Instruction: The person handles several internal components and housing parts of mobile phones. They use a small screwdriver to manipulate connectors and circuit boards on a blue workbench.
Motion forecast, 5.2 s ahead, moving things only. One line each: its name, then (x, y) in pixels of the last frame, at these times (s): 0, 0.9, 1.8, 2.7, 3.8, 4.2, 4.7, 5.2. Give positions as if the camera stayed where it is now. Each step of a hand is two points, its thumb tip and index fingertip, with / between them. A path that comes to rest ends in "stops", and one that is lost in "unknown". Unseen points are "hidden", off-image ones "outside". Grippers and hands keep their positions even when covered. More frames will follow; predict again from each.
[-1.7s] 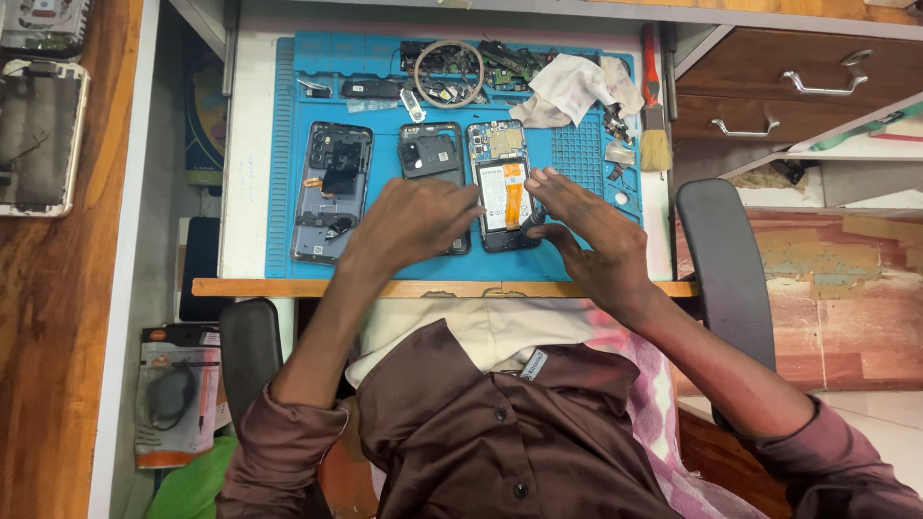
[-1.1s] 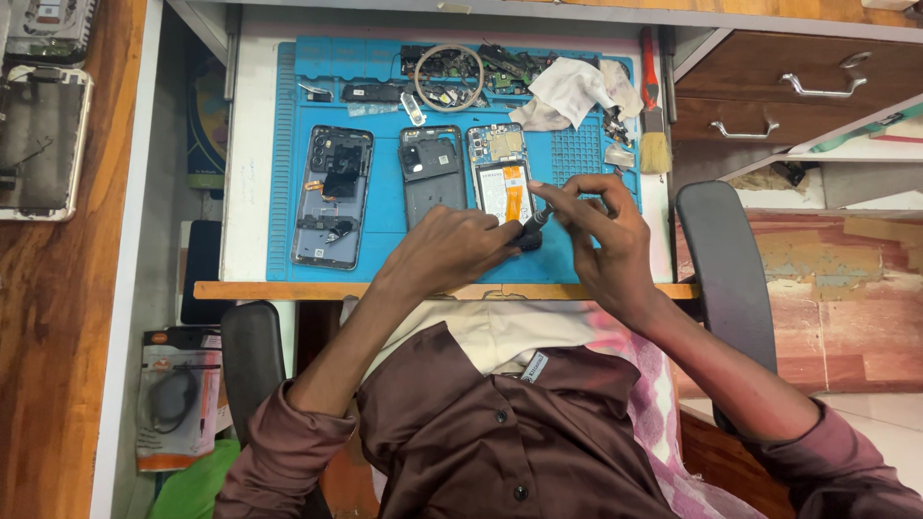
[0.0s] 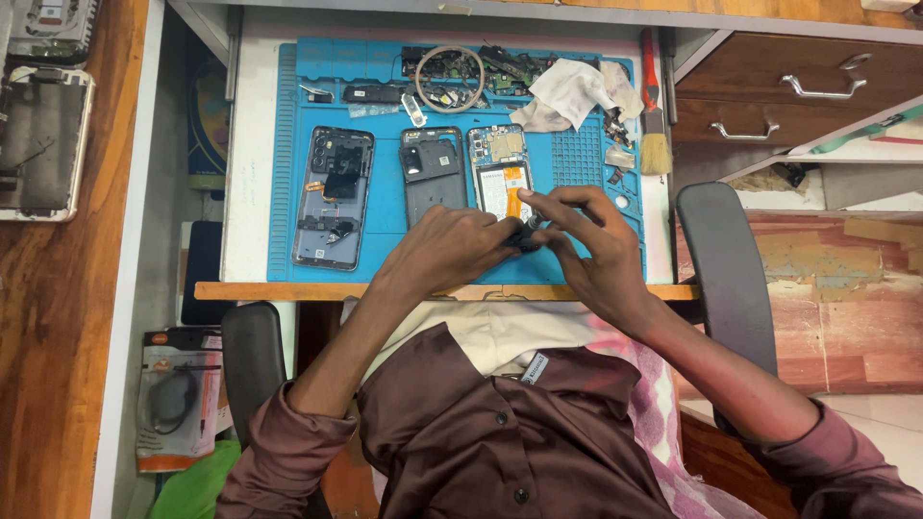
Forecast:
small precision screwdriver: (529, 226) (532, 223) (544, 215) (533, 215) (523, 214) stops
left hand: (515, 254)/(499, 237) (516, 255)/(502, 235) (518, 243)/(499, 241) (449, 195)/(426, 205) (502, 241)/(487, 236) (502, 239)/(491, 234) (500, 256)/(495, 233) (500, 257)/(494, 236)
right hand: (548, 237)/(527, 196) (552, 234)/(528, 192) (543, 231)/(553, 167) (531, 234)/(541, 170) (523, 233)/(525, 177) (530, 230)/(533, 171) (528, 235)/(524, 181) (529, 235)/(524, 179)

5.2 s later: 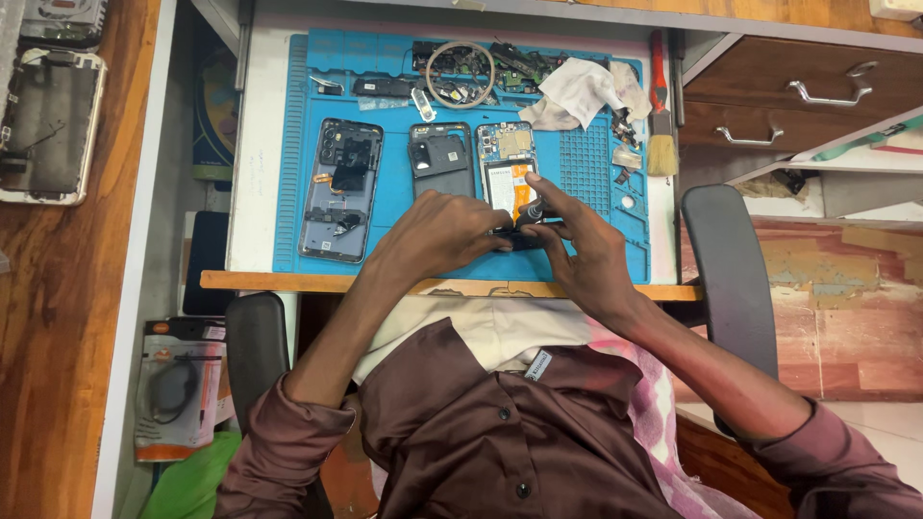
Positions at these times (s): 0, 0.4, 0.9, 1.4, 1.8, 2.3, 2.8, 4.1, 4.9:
small precision screwdriver: (529, 213) (529, 215) (523, 219) (533, 227) (536, 230) (540, 226) (540, 226) (542, 220) (552, 203)
left hand: (507, 252)/(501, 231) (507, 251)/(495, 233) (506, 242)/(511, 207) (503, 241)/(512, 221) (509, 242)/(505, 227) (520, 245)/(510, 225) stops
right hand: (537, 231)/(534, 175) (520, 234)/(523, 186) (550, 220)/(519, 192) (558, 234)/(537, 191) (571, 229)/(538, 193) (554, 241)/(546, 195) (561, 237)/(541, 197) (573, 231)/(545, 186) (558, 220)/(572, 156)

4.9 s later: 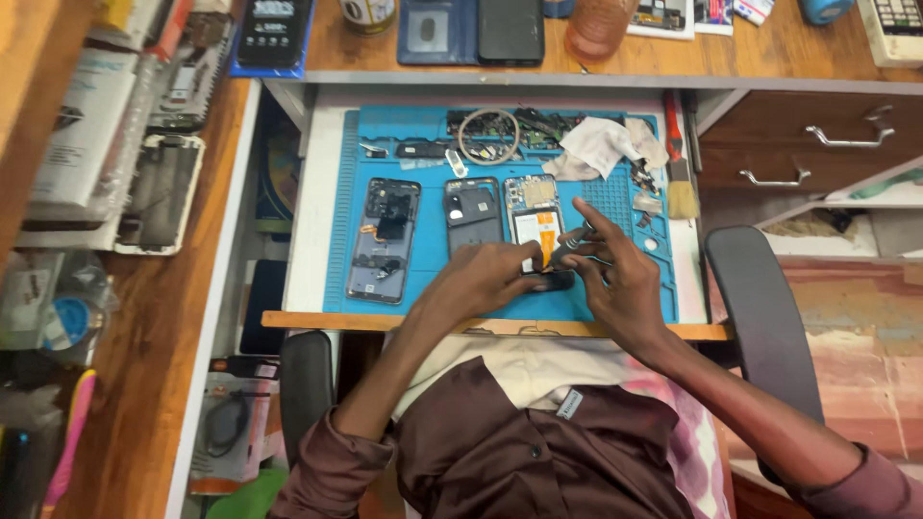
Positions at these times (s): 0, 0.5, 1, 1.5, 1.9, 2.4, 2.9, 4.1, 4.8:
small precision screwdriver: (567, 245) (566, 247) (560, 251) (554, 260) (558, 254) (552, 258) (549, 253) (533, 265) (531, 256)
left hand: (543, 286)/(533, 263) (538, 289)/(523, 263) (537, 290)/(522, 261) (537, 290)/(524, 262) (537, 291)/(523, 263) (497, 246)/(486, 232) (486, 243)/(461, 243) (482, 248)/(484, 234) (513, 285)/(498, 255)
right hand: (574, 260)/(581, 203) (569, 263)/(577, 202) (567, 265)/(566, 208) (584, 267)/(554, 224) (563, 267)/(570, 213) (555, 274)/(565, 214) (551, 269)/(560, 210) (557, 259)/(505, 240) (568, 260)/(518, 228)

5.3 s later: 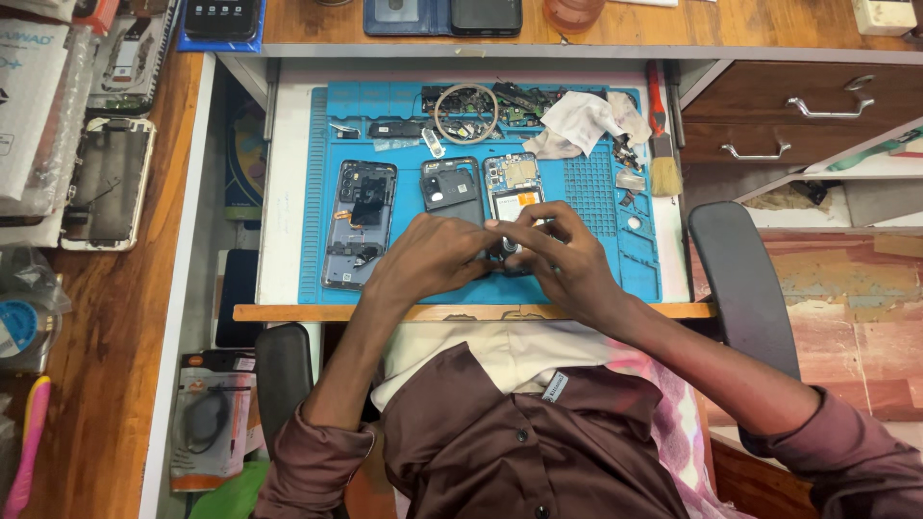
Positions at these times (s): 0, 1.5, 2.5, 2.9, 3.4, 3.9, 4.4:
opened phone with white battery and orange flex cable: (518, 211) (520, 212) (528, 223) (528, 223) (529, 221) (560, 205) (522, 154)
small precision screwdriver: (505, 247) (508, 248) (581, 206) (596, 188) (600, 204) (604, 220) hidden
left hand: (488, 268)/(497, 237) (494, 270)/(494, 244) (478, 235)/(450, 235) (488, 235)/(447, 239) (531, 289)/(505, 261) (514, 267)/(499, 236) (451, 192)/(436, 131)
right hand: (538, 252)/(496, 226) (554, 256)/(502, 230) (581, 197)/(585, 151) (586, 195)/(594, 164) (509, 189)/(510, 156) (558, 182)/(555, 148) (556, 137)/(544, 110)

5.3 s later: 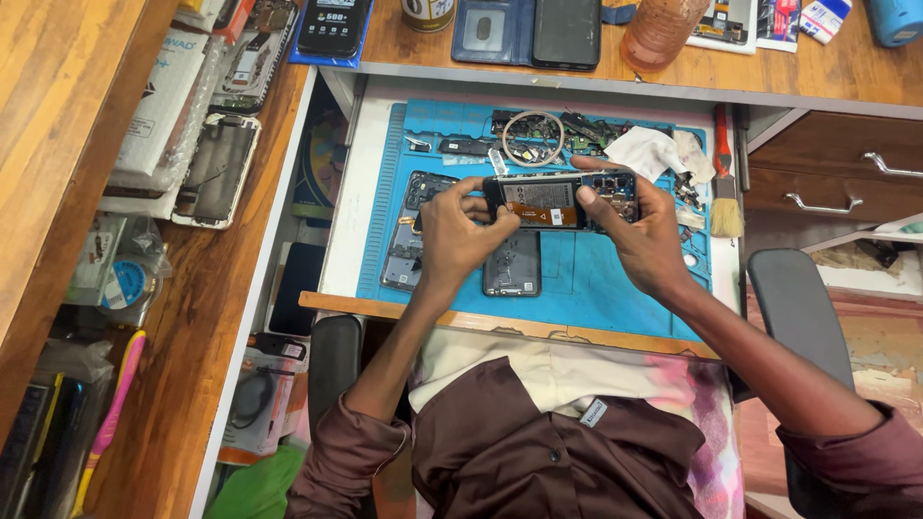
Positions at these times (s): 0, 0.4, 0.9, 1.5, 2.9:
opened phone with white battery and orange flex cable: (561, 200) (583, 182) (571, 192) (569, 195) (559, 203)
left hand: (508, 211)/(500, 189) (507, 202)/(502, 153) (516, 214)/(496, 158) (514, 220)/(498, 156) (509, 222)/(485, 158)
right hand: (583, 196)/(577, 166) (615, 164)/(608, 145) (593, 182)/(590, 157) (591, 188)/(587, 162) (573, 202)/(574, 171)

